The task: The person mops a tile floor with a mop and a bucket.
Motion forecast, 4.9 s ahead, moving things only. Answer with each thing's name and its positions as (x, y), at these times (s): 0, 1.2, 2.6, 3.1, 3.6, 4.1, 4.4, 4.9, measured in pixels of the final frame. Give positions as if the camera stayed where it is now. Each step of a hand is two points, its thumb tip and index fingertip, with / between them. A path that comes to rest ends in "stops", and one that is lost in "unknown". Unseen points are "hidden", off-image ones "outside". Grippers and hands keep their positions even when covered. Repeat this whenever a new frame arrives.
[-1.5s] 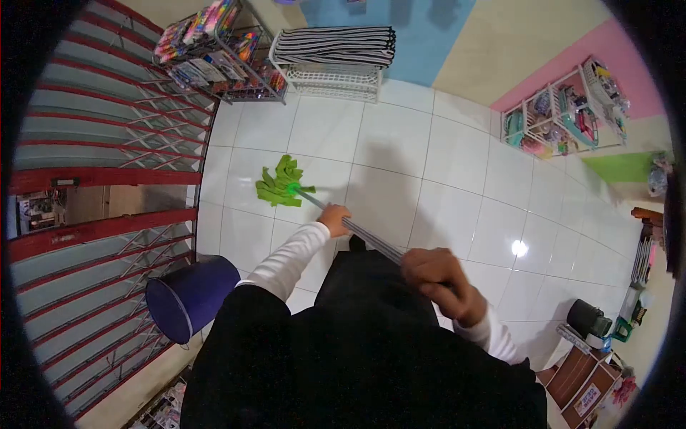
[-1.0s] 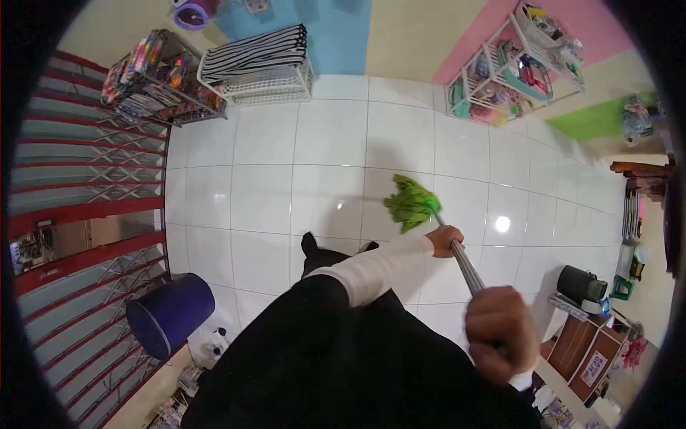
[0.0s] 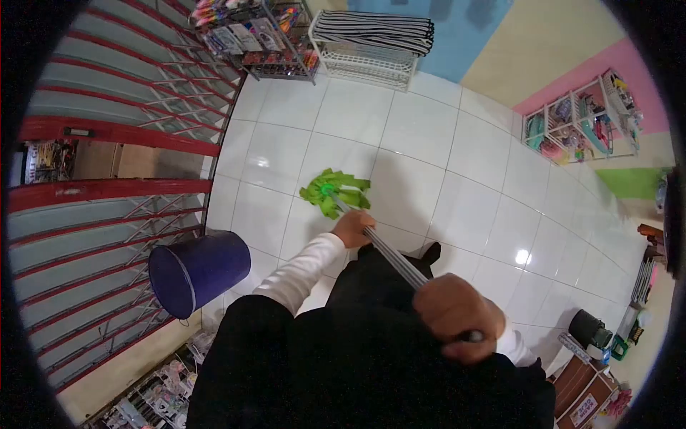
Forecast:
green strip mop with grey handle: (331, 192) (553, 280) (300, 264) (492, 335) (528, 339) (405, 352) (318, 320) (366, 333)
left hand: (370, 236)/(370, 232) (532, 308)/(530, 305) (343, 282)/(343, 272) (487, 345)/(486, 342) (513, 351)/(510, 347) (429, 346)/(424, 342) (347, 318)/(344, 312) (390, 328)/(392, 321)
right hand: (448, 348)/(460, 329) (569, 379)/(577, 374) (396, 389)/(402, 381) outside outside outside outside outside

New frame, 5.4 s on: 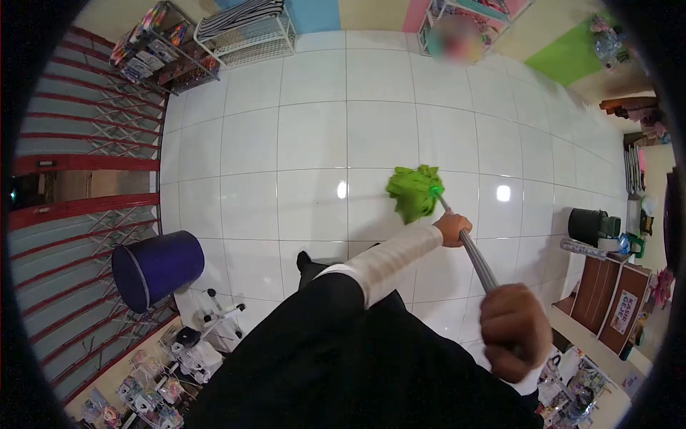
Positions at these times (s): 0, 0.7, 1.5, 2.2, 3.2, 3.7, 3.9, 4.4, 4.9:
green strip mop with grey handle: (436, 192) (214, 208) (200, 216) (417, 261) (185, 284) (305, 317) (398, 320) (413, 331) (276, 370)
left hand: (466, 241)/(458, 237) (299, 240)/(293, 234) (272, 245)/(270, 240) (458, 283)/(447, 280) (248, 292)/(242, 290) (374, 305)/(382, 294) (448, 310)/(457, 301) (460, 318)/(452, 315) (335, 338)/(329, 338)
right hand: (487, 355)/(507, 344) (244, 373)/(276, 351) (263, 332)/(272, 326) (439, 426)/(463, 413) (247, 382)/(256, 378) outside outside outside outside

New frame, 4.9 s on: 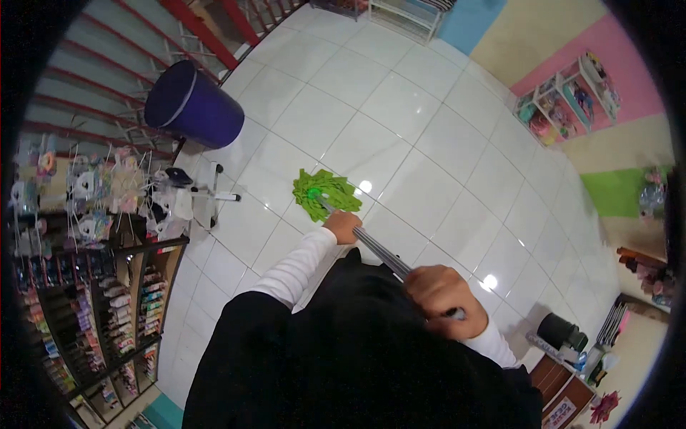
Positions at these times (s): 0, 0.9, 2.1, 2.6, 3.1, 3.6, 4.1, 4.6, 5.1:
green strip mop with grey handle: (317, 196) (331, 257) (375, 413) (456, 362) (513, 277) (444, 392) (414, 410) (528, 342) (541, 331)
left hand: (362, 234)/(353, 232) (389, 227)/(380, 229) (404, 363)/(399, 364) (488, 295)/(481, 300) (528, 241)/(521, 243) (474, 329)/(469, 333) (435, 360)/(430, 362) (539, 290)/(535, 293) (551, 288)/(543, 291)
right hand: (431, 326)/(443, 316) (474, 289)/(481, 291) (464, 412)/(467, 405) (570, 366)/(574, 356) (585, 334)/(589, 325) (556, 389)/(557, 374) (508, 401)/(509, 395) (607, 349)/(609, 341) (597, 364)/(601, 355)

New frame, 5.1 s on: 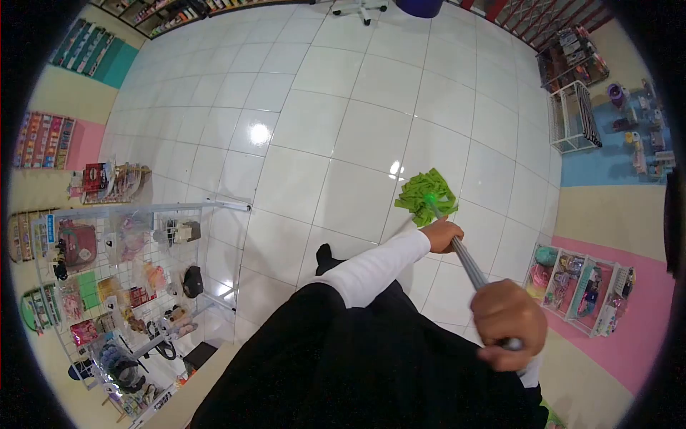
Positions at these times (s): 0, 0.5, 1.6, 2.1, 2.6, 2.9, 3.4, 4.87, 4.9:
green strip mop with grey handle: (431, 202) (230, 181) (436, 281) (286, 264) (210, 224) (231, 233) (370, 331) (178, 284) (176, 281)
left hand: (459, 251)/(449, 244) (295, 214)/(289, 211) (453, 304)/(445, 301) (356, 288)/(354, 283) (273, 247)/(272, 242) (293, 263)/(291, 256) (417, 329)/(419, 324) (249, 296)/(247, 293) (245, 293)/(244, 291)
right hand: (479, 351)/(501, 336) (270, 290)/(292, 281) (435, 416)/(447, 412) outside/(378, 421) (249, 338)/(266, 335) (301, 360)/(310, 358) outside (227, 379)/(240, 375) (227, 373)/(240, 369)

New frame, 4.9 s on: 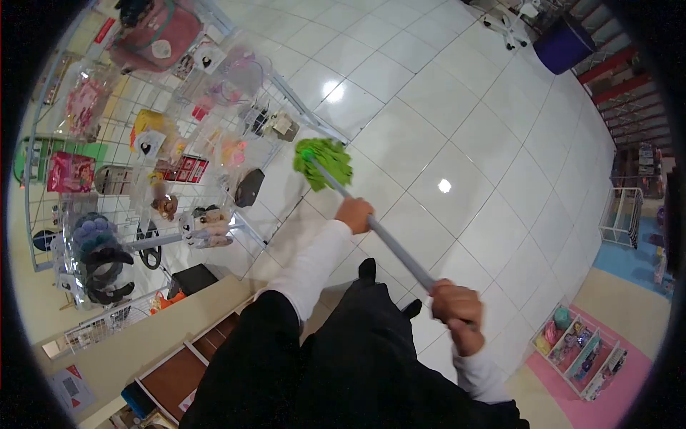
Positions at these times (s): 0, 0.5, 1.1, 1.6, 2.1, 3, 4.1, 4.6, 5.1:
green strip mop with grey handle: (310, 157) (312, 164) (275, 151) (387, 252) (313, 231) (268, 182) (252, 216) (262, 206) (245, 213)
left hand: (368, 224)/(368, 220) (379, 235)/(377, 232) (337, 222)/(335, 218) (462, 309)/(457, 305) (447, 302)/(434, 300) (338, 248)/(338, 244) (346, 267)/(343, 262) (361, 280)/(359, 276) (349, 263)/(347, 261)
right hand: (449, 325)/(448, 321) (463, 334)/(462, 333) (395, 299)/(396, 299) outside (554, 412)/(555, 406) (413, 320)/(408, 325) (437, 290)/(411, 294) (450, 316)/(429, 320) (440, 277)/(416, 283)

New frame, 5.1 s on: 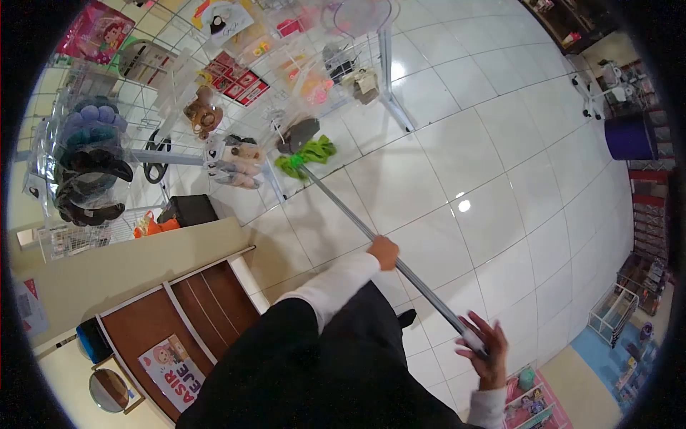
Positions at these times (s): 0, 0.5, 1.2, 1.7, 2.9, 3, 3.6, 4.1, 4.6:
green strip mop with grey handle: (298, 163) (291, 197) (281, 216) (316, 240) (173, 323) (168, 320) (148, 256) (147, 278) (148, 245)
left hand: (389, 262)/(387, 259) (390, 285)/(393, 281) (381, 293)/(380, 288) (408, 288)/(399, 285) (261, 319)/(263, 313) (254, 316)/(256, 310) (222, 255)/(220, 255) (219, 267)/(214, 270) (224, 246)/(221, 245)
right hand: (501, 321)/(471, 316) (511, 363)/(475, 354) (477, 397)/(471, 363) (478, 419)/(454, 405) outside outside (177, 342)/(184, 345) (150, 370)/(155, 373) (165, 352)/(172, 358)

